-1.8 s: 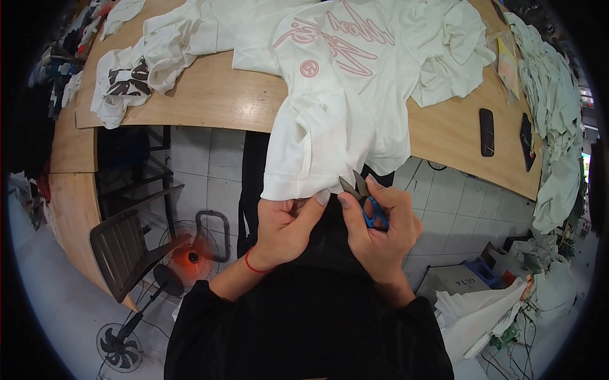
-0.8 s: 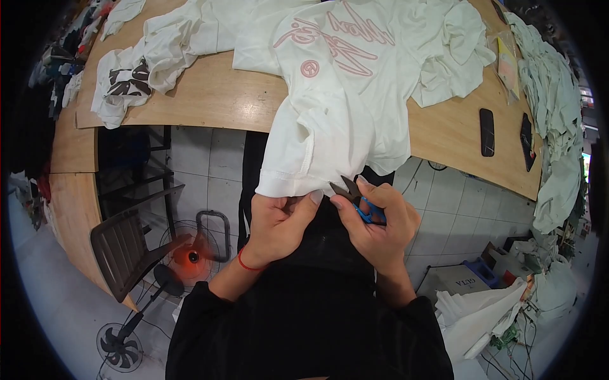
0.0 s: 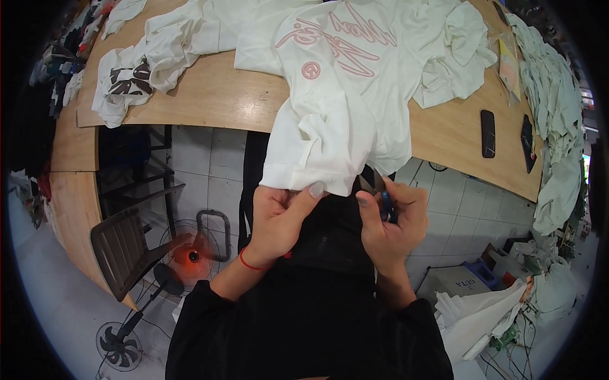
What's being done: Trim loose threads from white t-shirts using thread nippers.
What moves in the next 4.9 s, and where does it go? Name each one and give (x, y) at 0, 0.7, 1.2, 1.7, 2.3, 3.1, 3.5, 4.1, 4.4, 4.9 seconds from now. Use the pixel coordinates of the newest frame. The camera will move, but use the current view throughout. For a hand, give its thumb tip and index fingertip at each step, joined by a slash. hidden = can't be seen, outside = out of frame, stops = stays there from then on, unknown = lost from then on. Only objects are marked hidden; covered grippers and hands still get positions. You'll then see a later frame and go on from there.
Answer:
blue-handled thread nippers: (383, 199) (351, 221) (353, 219) (356, 218) (357, 216) (355, 217) (357, 217) (358, 220) (356, 220) (359, 215)
left hand: (317, 187)/(317, 156) (319, 196)/(326, 175) (321, 194)/(329, 181) stops
right hand: (355, 194)/(380, 194) (339, 209)/(331, 213) (339, 208)/(330, 211) (340, 206)/(333, 205) stops

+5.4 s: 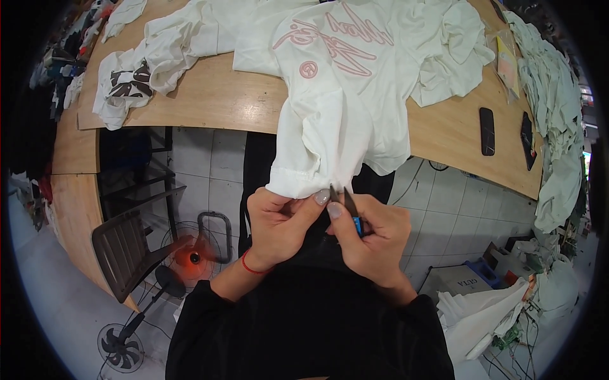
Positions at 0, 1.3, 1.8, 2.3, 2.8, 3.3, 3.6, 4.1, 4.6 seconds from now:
blue-handled thread nippers: (353, 217) (366, 206) (361, 218) (347, 224) (366, 206) (354, 220) (387, 207) (361, 226) (415, 207)
left hand: (321, 194)/(326, 178) (322, 194)/(326, 185) (324, 196)/(326, 188) (321, 196)/(321, 191) (321, 192)/(323, 185) (308, 177)/(336, 168) (308, 184)/(315, 162) (316, 198)/(321, 178) (311, 189)/(314, 169)
right hand: (337, 203)/(335, 201) (343, 200)/(343, 198) (338, 210)/(339, 201) (339, 208)/(339, 202) (345, 200)/(344, 201) (336, 209)/(339, 204) (365, 197)/(366, 191) (336, 195)/(343, 187) (389, 198)/(390, 189)

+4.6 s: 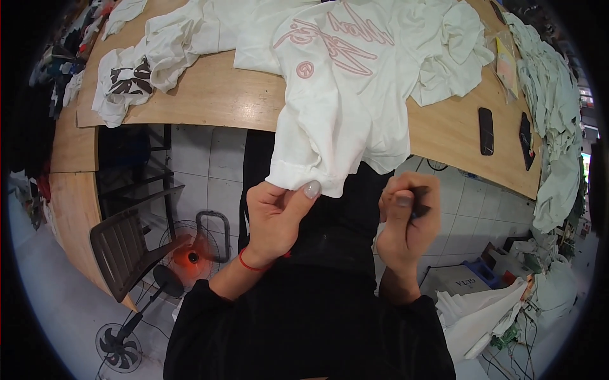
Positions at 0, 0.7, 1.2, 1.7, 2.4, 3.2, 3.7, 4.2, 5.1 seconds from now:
blue-handled thread nippers: (417, 203) (363, 207) (381, 199) (375, 206) (353, 225) (354, 217) (370, 210) (367, 210) (368, 219)
left hand: (314, 186)/(317, 166) (320, 201)/(323, 181) (320, 202)/(323, 182) (317, 184)/(320, 160) (316, 197)/(306, 166) (319, 197)/(308, 167) (322, 197)/(310, 165) (319, 193)/(306, 163) (325, 201)/(314, 168)
right hand: (391, 194)/(392, 186) (333, 206)/(360, 192) (347, 197)/(371, 183) (343, 192)/(351, 186) (340, 220)/(339, 219) (342, 212)/(342, 208) (359, 199)/(359, 199) (349, 205)/(350, 204) (342, 193)/(354, 190)

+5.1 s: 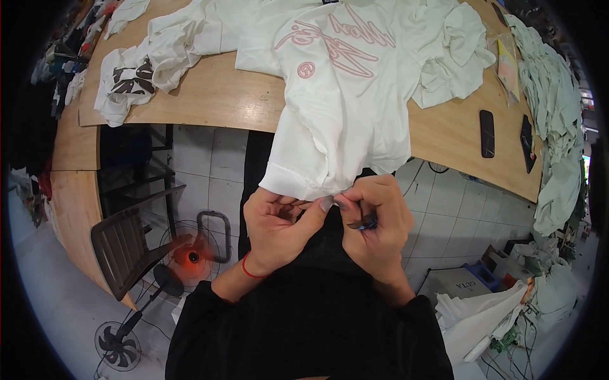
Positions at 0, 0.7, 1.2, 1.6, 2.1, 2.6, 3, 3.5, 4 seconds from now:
blue-handled thread nippers: (366, 220) (382, 222) (373, 224) (358, 214) (361, 211) (369, 205) (379, 215) (353, 224) (351, 222)
left hand: (323, 203)/(313, 170) (318, 197)/(306, 165) (320, 201)/(309, 169) (314, 198)/(299, 161) (320, 204)/(305, 166) (299, 173)/(307, 146) (311, 184)/(303, 152) (321, 193)/(298, 151) (320, 193)/(294, 153)
right hand: (340, 194)/(353, 192) (348, 202)/(363, 199) (349, 197)/(361, 197) (329, 211)/(357, 194) (331, 203)/(356, 199) (346, 188)/(353, 187) (362, 209)/(364, 196) (339, 210)/(337, 214) (338, 208)/(335, 215)

